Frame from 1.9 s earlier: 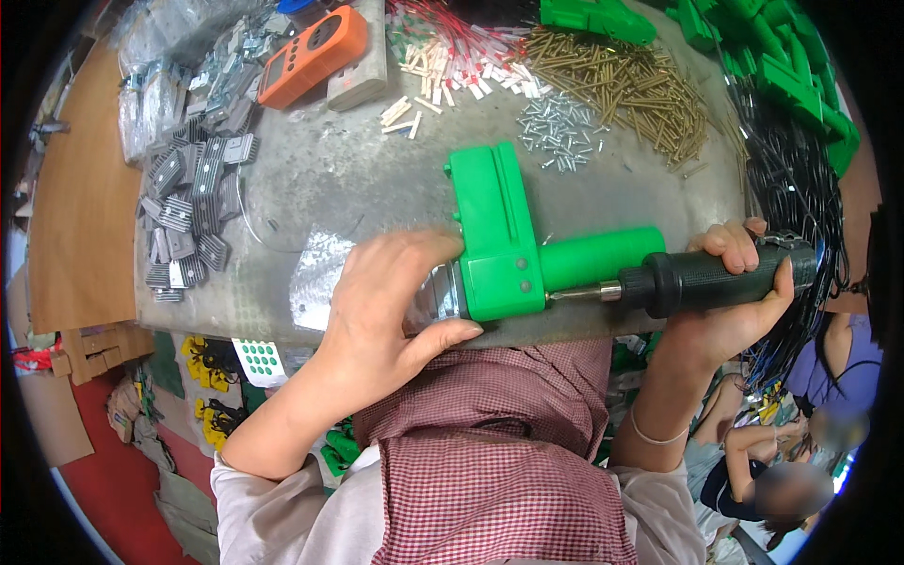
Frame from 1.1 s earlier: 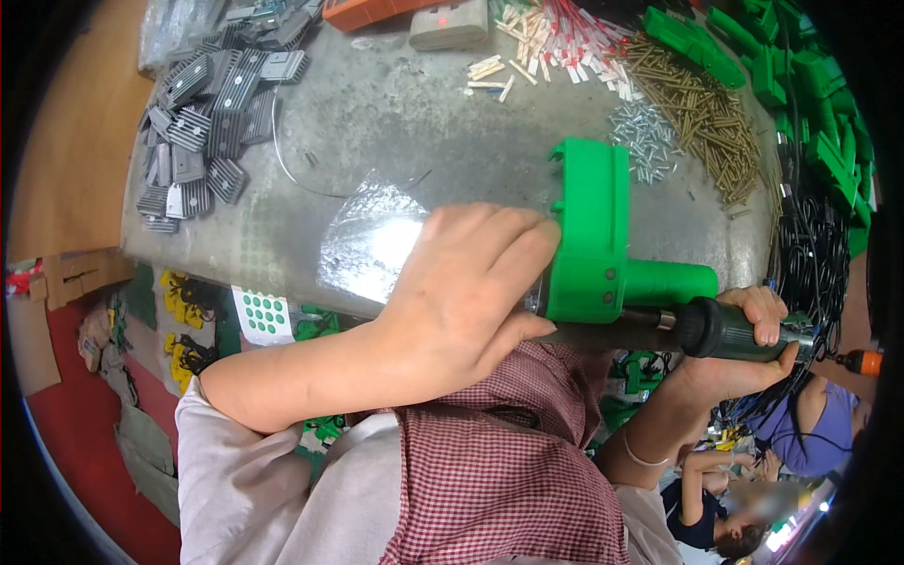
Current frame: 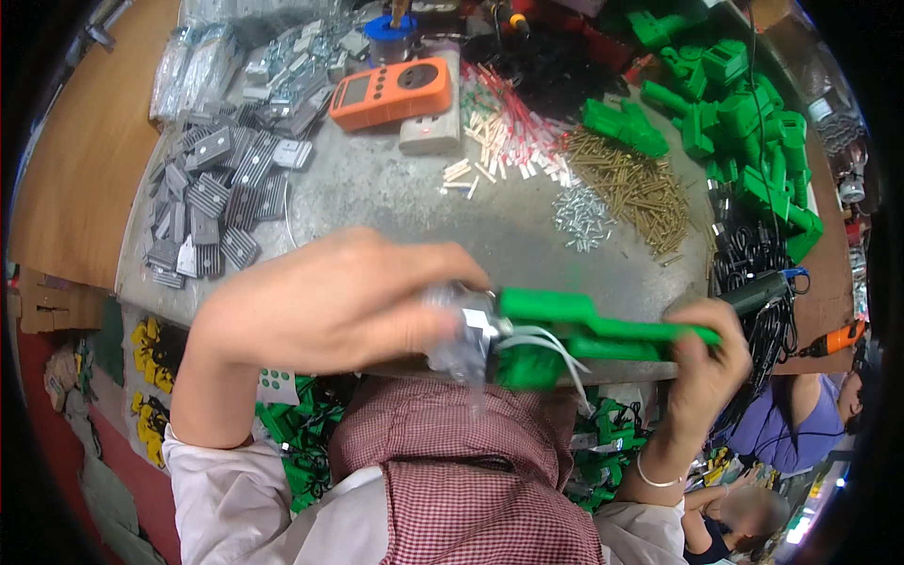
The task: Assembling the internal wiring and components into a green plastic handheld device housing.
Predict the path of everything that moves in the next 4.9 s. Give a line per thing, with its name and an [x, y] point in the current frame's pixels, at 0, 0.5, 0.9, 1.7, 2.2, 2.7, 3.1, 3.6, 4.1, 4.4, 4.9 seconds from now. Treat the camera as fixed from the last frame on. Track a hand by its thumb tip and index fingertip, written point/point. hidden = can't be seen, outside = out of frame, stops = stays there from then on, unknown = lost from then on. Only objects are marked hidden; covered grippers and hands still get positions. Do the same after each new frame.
green plastic housing with metal plate: [520, 336] [487, 320] [480, 321] [480, 327] [490, 320] [495, 318] [495, 319] [497, 320] [501, 327] [495, 323] [493, 320]
small component with red and black wires: hidden hidden [514, 144] [496, 285] [598, 309] [572, 305] [542, 305] [514, 308] [524, 309] [518, 308] [511, 309]
left hand: [445, 342]/[471, 281] [437, 320]/[453, 283] [411, 322]/[419, 309] [447, 290]/[458, 258] [480, 325]/[471, 309] [488, 335]/[486, 304] [494, 336]/[488, 275] [497, 341]/[490, 276] [502, 346]/[491, 280] [492, 341]/[493, 275] [494, 336]/[490, 273]
right hand: [656, 329]/[662, 322] [544, 150]/[547, 139] [528, 146]/[530, 134] [502, 294]/[488, 272] [575, 325]/[586, 304] [561, 313]/[564, 299] [544, 309]/[553, 297] [523, 311]/[532, 299] [619, 252]/[619, 250] [553, 319]/[557, 309] [525, 325]/[529, 317]

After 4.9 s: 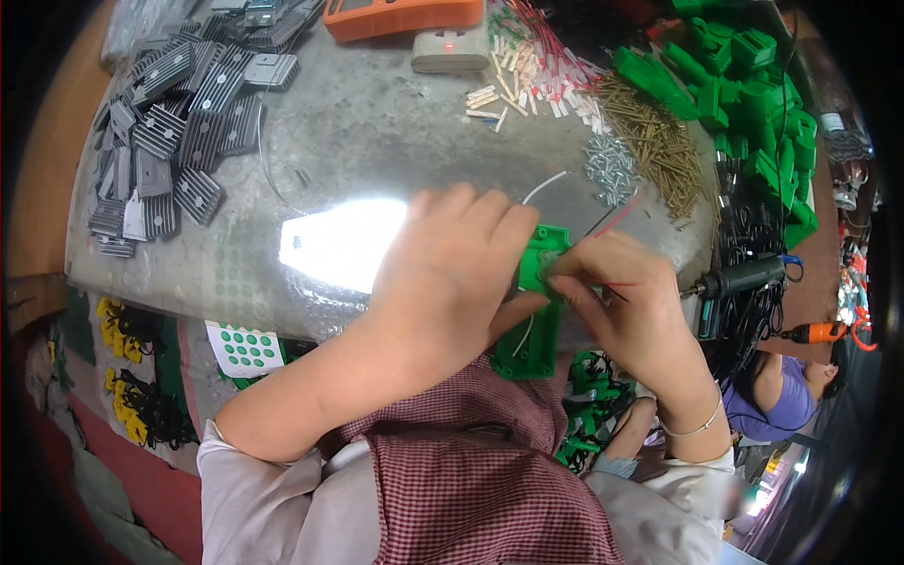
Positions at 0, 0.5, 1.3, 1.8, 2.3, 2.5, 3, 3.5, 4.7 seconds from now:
green plastic housing with metal plate: [528, 277] [528, 283] [592, 343] [606, 326] [534, 306] [533, 315] stops
small component with red and black wires: [548, 266] [554, 273] [551, 400] hidden hidden hidden hidden [585, 322] [589, 309]
left hand: [527, 295]/[533, 222] [530, 303]/[530, 223] [571, 338]/[602, 280] [575, 337]/[612, 277] [574, 240]/[586, 220] [580, 227]/[581, 215] [575, 220]/[555, 217] [567, 270]/[567, 258] [578, 274]/[593, 265]
right hand: [562, 284]/[570, 277] [558, 285]/[574, 280] [579, 358]/[612, 312] [585, 351]/[618, 308] [580, 279]/[589, 253] [567, 269]/[576, 249] [552, 290]/[564, 277] [566, 299]/[563, 272] [618, 284]/[625, 282]

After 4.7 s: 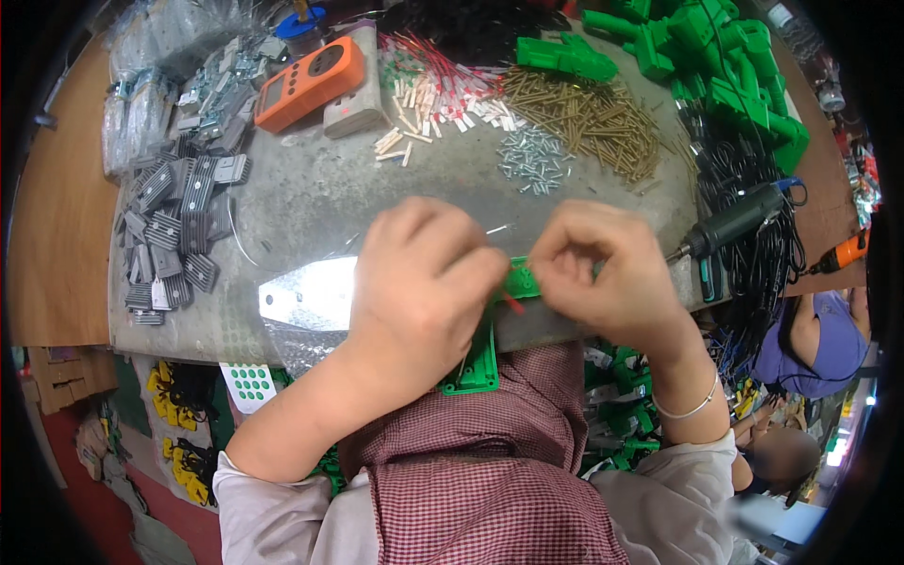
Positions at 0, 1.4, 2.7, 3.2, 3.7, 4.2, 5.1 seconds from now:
small component with red and black wires: [511, 299] [512, 281] [513, 258] [480, 267] [473, 282] [489, 272] [513, 260]
left hand: [490, 269]/[494, 257] [476, 270]/[487, 254] [488, 263]/[491, 247] [462, 268]/[468, 260] [455, 246]/[457, 231] [474, 308]/[487, 297] [504, 334]/[510, 307]
right hand: [542, 268]/[549, 264] [516, 243]/[515, 265] [529, 233]/[535, 259] [480, 323]/[483, 301] [488, 323]/[506, 314] [526, 344]/[537, 332] [542, 305]/[544, 311]

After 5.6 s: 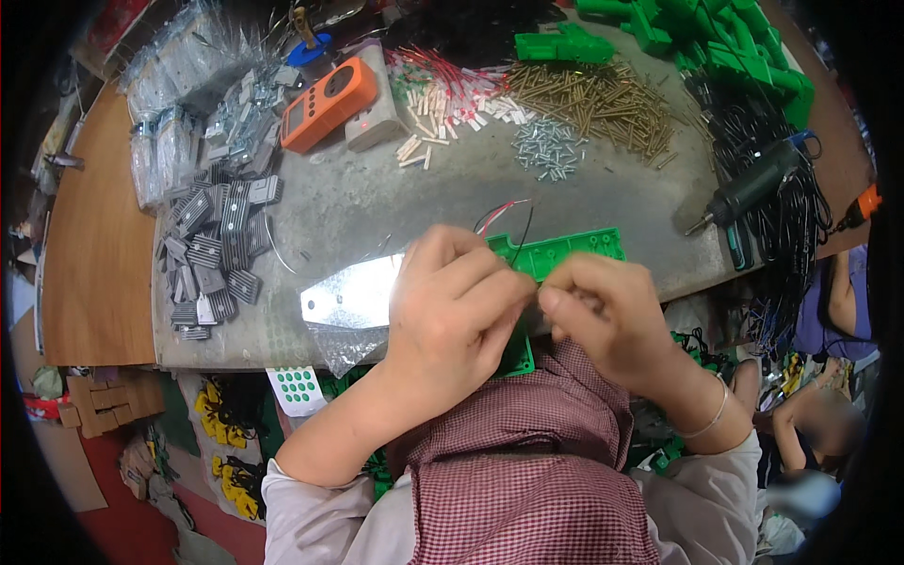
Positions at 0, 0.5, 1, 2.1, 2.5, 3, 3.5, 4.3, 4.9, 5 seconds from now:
green plastic housing with metal plate: [508, 261] [508, 261] [481, 288] [475, 288] [483, 290] [481, 287] [469, 293] [464, 290] [488, 275] [488, 275]
small component with red and black wires: [514, 254] [507, 260] [500, 267] stops
gray ribbed block: hidden hidden [197, 284] [454, 380] [450, 370] [453, 369] [447, 362] [465, 345] stops
bundled black power cord: hidden hidden hidden hidden hidden hidden hidden [786, 168] [843, 167] [845, 153]
left hand: [510, 300]/[525, 288] [536, 306]/[534, 290] [230, 287]/[202, 278] [450, 398]/[446, 347] [441, 388]/[453, 335] [442, 386]/[455, 336] [428, 393]/[444, 360] [379, 325]/[400, 245] [383, 295]/[376, 229] [375, 285]/[346, 223]
right hand: [543, 296]/[547, 305] [560, 285]/[569, 298] [610, 261]/[619, 228] [561, 278]/[567, 231] [557, 282]/[566, 239] [555, 283]/[563, 240] [553, 279]/[563, 237] [800, 175]/[805, 166] [840, 182]/[845, 186] [841, 182]/[841, 178]

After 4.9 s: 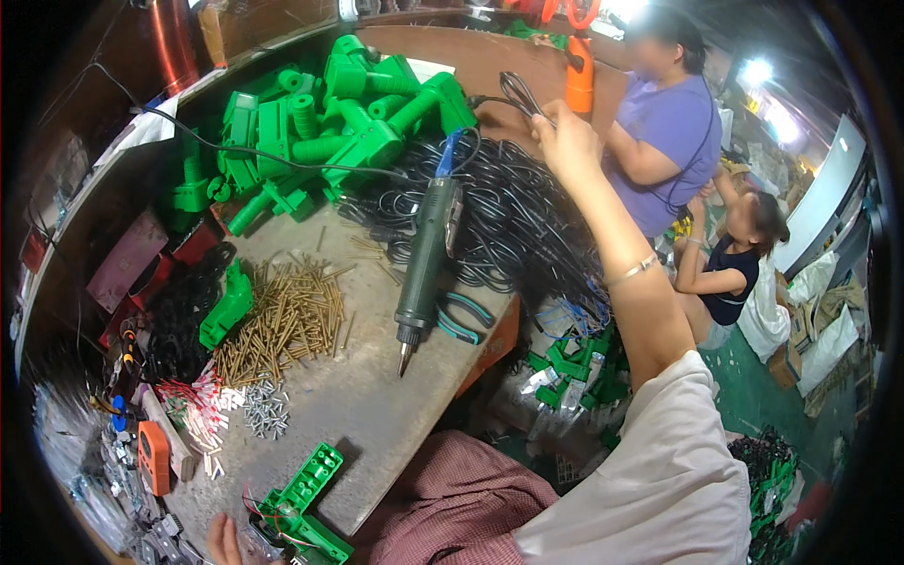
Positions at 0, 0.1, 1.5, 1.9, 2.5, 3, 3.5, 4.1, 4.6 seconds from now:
bundled black power cord: [524, 102] [495, 102] [310, 396] [311, 394] [306, 396] [302, 400] [305, 393] [309, 394] [312, 387]
left hand: [267, 553]/[229, 522] [248, 556]/[210, 532] [349, 555]/[331, 550] [219, 449]/[213, 442] [266, 510]/[255, 503] [270, 510]/[255, 502] [276, 512]/[264, 504] [283, 520]/[277, 513] [286, 527]/[283, 520]
right hand: [531, 121]/[542, 113] [510, 139]/[514, 129] [370, 528]/[357, 521] [320, 497]/[321, 492] [301, 488]/[300, 479] [301, 496]/[300, 486] [305, 498]/[307, 492] [308, 497]/[313, 495] [313, 509]/[317, 506]

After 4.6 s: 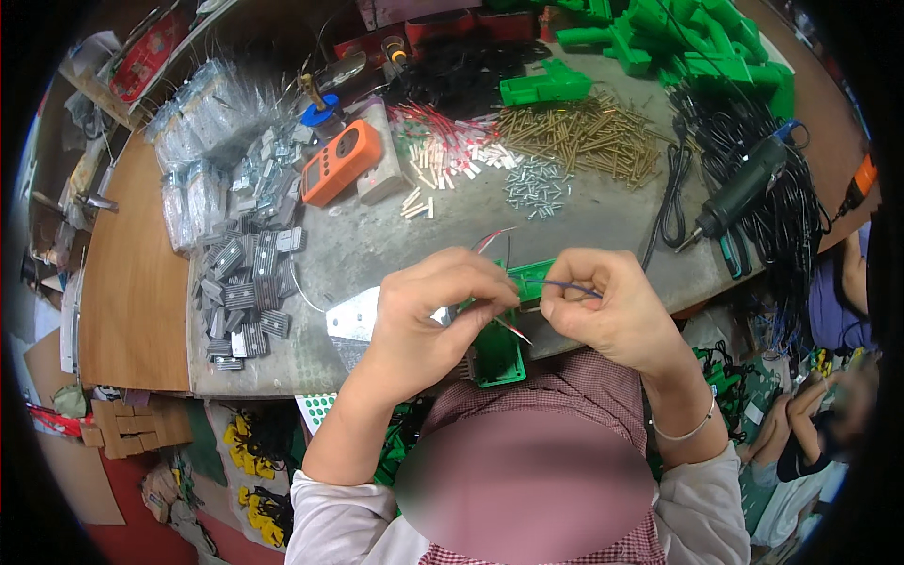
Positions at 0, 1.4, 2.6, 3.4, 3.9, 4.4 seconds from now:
bundled black power cord: [672, 195] [677, 192] [660, 201] [649, 213] [655, 201] [645, 200]
small white insulating sleeves: hidden [512, 288] [523, 319] [579, 337] [573, 305] hidden
left hand: [486, 310]/[507, 300] [517, 296]/[506, 285] [520, 336]/[510, 316] [498, 352]/[500, 337] [409, 357]/[395, 290] [454, 353]/[448, 295]
right hand: [548, 309]/[549, 309] [545, 290]/[547, 286] [553, 318]/[552, 303] [539, 346]/[547, 334] [560, 318]/[569, 309] [546, 292]/[553, 284]

